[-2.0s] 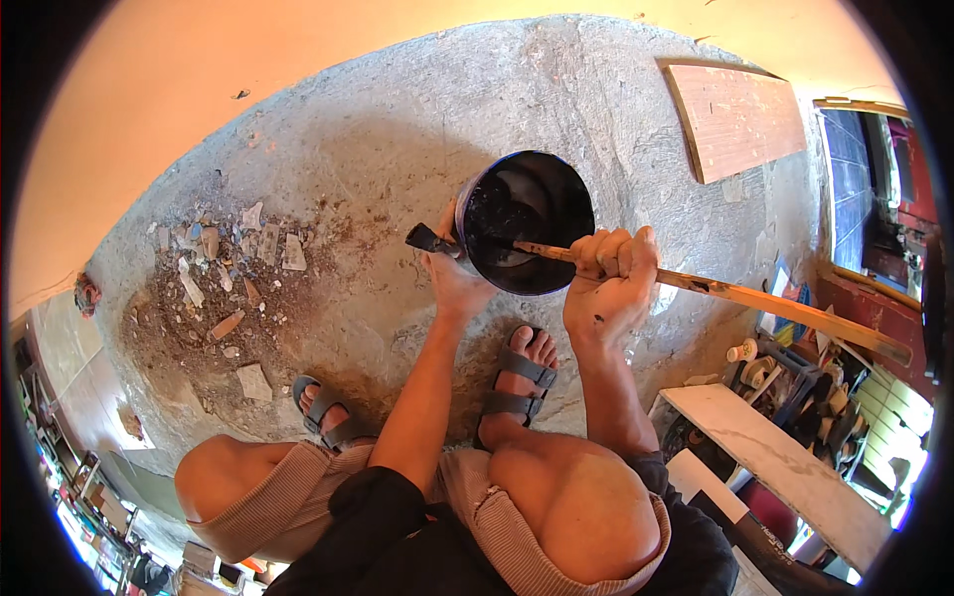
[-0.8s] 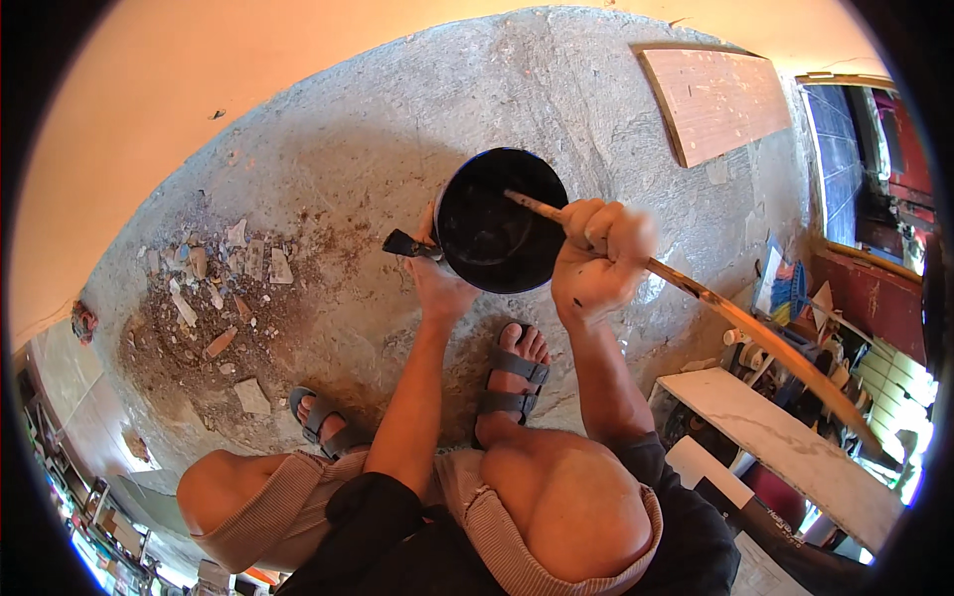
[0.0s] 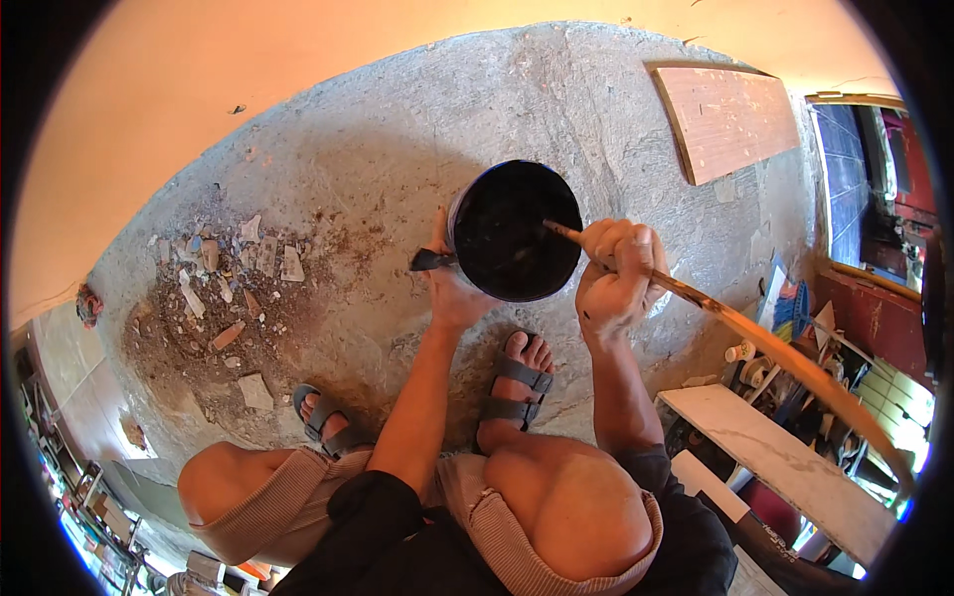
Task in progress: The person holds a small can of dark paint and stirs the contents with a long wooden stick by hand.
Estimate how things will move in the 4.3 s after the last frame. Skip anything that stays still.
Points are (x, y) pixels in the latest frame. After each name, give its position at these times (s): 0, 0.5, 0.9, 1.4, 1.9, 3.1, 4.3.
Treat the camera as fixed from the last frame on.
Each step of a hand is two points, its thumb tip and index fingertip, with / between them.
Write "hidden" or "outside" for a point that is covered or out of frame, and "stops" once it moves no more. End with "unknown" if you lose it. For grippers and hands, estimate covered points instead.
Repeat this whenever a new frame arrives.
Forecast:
blue paint can: (514, 231) (515, 229) (521, 211) (526, 225) (531, 229) stops
long wooden stick: (713, 305) (722, 292) (725, 323) (723, 331) (724, 334) (720, 343) (712, 352)
small black paintbrush: (432, 261) (436, 271) (428, 255) (452, 251) (463, 264) (465, 272) (456, 273)
left hand: (514, 275)/(442, 211) (516, 267)/(457, 207) (517, 260)/(462, 200) (523, 265)/(464, 225) (525, 264)/(472, 233) stops
right hand: (650, 230)/(621, 259) (641, 235)/(617, 261) (619, 251)/(623, 273) (613, 252)/(617, 277) (613, 258)/(617, 287) (629, 252)/(622, 277) (625, 256)/(617, 284)

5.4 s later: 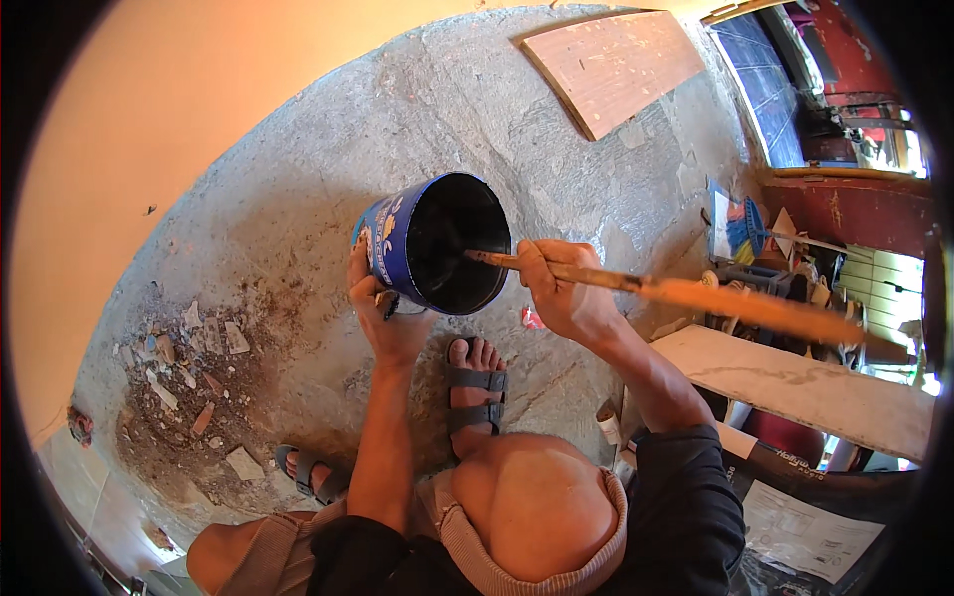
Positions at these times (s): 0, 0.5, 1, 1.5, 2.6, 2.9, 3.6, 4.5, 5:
long wooden stick: (656, 289) (660, 290) (652, 303) (664, 275) (643, 257) (664, 284) (662, 272) (669, 285) (665, 270)
small black paintbrush: (391, 302) (389, 304) (388, 304) (387, 302) (370, 298) (383, 295) (393, 288) stops
right hand: (524, 238)/(533, 268) (525, 238)/(532, 269) (522, 244)/(531, 274) (523, 241)/(532, 273) (502, 238)/(517, 266) (525, 217)/(540, 244) (515, 244)/(524, 275) (538, 217)/(550, 246) (517, 235)/(528, 262)

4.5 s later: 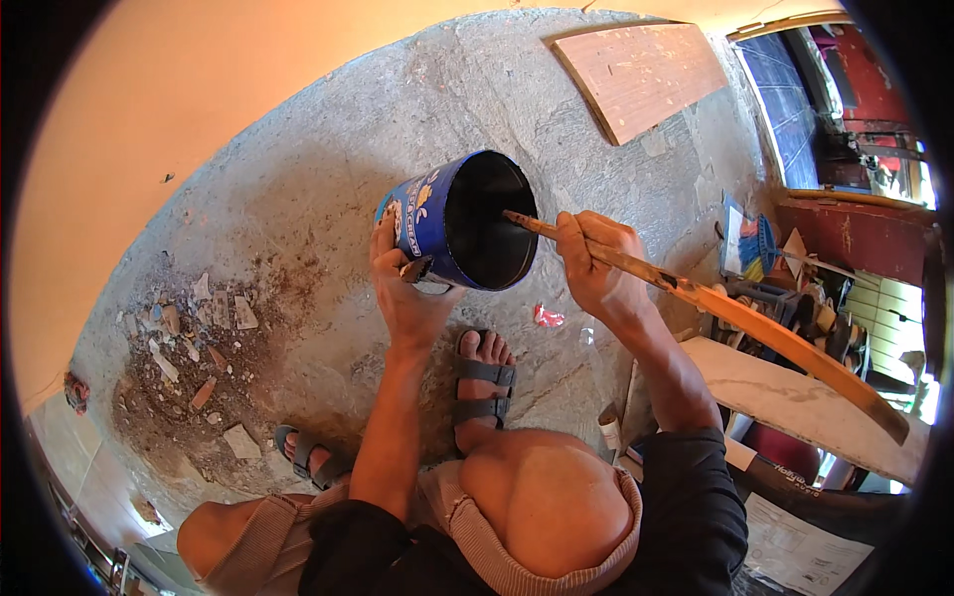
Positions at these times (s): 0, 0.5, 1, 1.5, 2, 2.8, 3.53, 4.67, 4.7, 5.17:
long wooden stick: (687, 291) (684, 276) (658, 296) (661, 295) (673, 269) (665, 299) (667, 287) (667, 272) (667, 271) (655, 153)
small black paintbrush: (416, 270) (411, 271) (380, 279) (378, 278) (385, 277) (393, 275) stops
right hand: (565, 214)/(574, 243) (545, 229)/(551, 257) (537, 231)/(549, 259) (529, 238)/(540, 263) (533, 237)/(544, 270) (534, 230)/(540, 262) (531, 222)/(536, 249) (530, 219)/(542, 242) (528, 216)/(540, 236) (553, 134)/(544, 157)

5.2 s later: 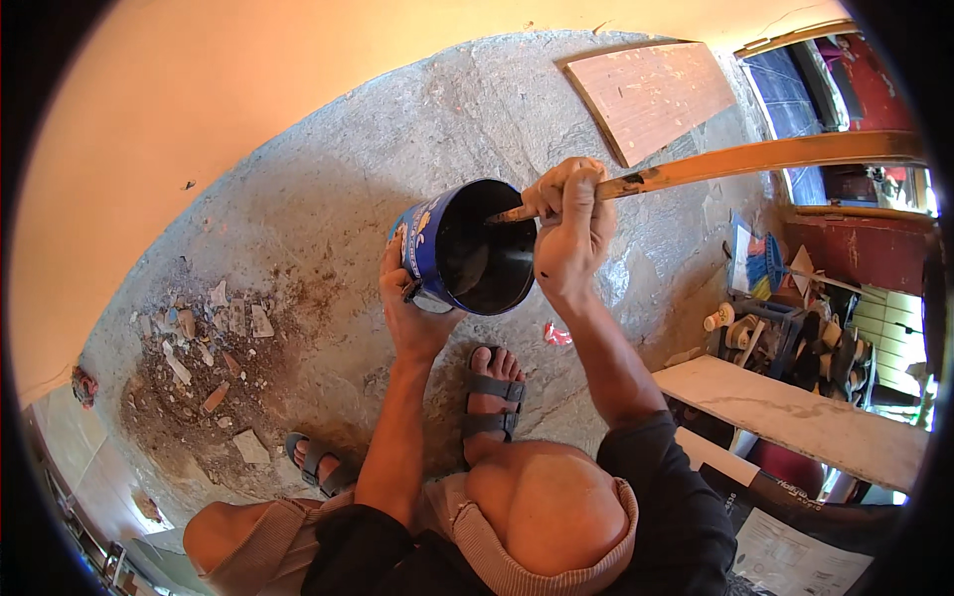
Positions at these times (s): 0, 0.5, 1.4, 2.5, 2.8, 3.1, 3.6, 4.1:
blue paint can: (467, 247) (464, 248) (465, 248) (462, 253) (456, 253) (460, 261) (446, 259) (446, 252)
long wooden stick: (659, 177) (655, 239) (680, 288) (671, 270) (657, 246) (664, 309) (633, 262) (606, 236)
small black paintbrush: (411, 291) (410, 291) (407, 288) (400, 296) (391, 296) (396, 306) (382, 300) (380, 288)
left hand: (470, 282)/(410, 251) (472, 283)/(415, 266) (470, 285)/(413, 266) (465, 285)/(409, 265) (463, 283)/(412, 260) (455, 283)/(408, 271) (447, 283)/(398, 264) (455, 287)/(401, 242)
right hand: (563, 160)/(554, 181) (570, 223)/(558, 255) (594, 244)/(581, 280) (577, 234)/(574, 265) (567, 202)/(557, 235) (565, 271)/(555, 298) (534, 238)/(535, 272) (503, 221)/(510, 254)

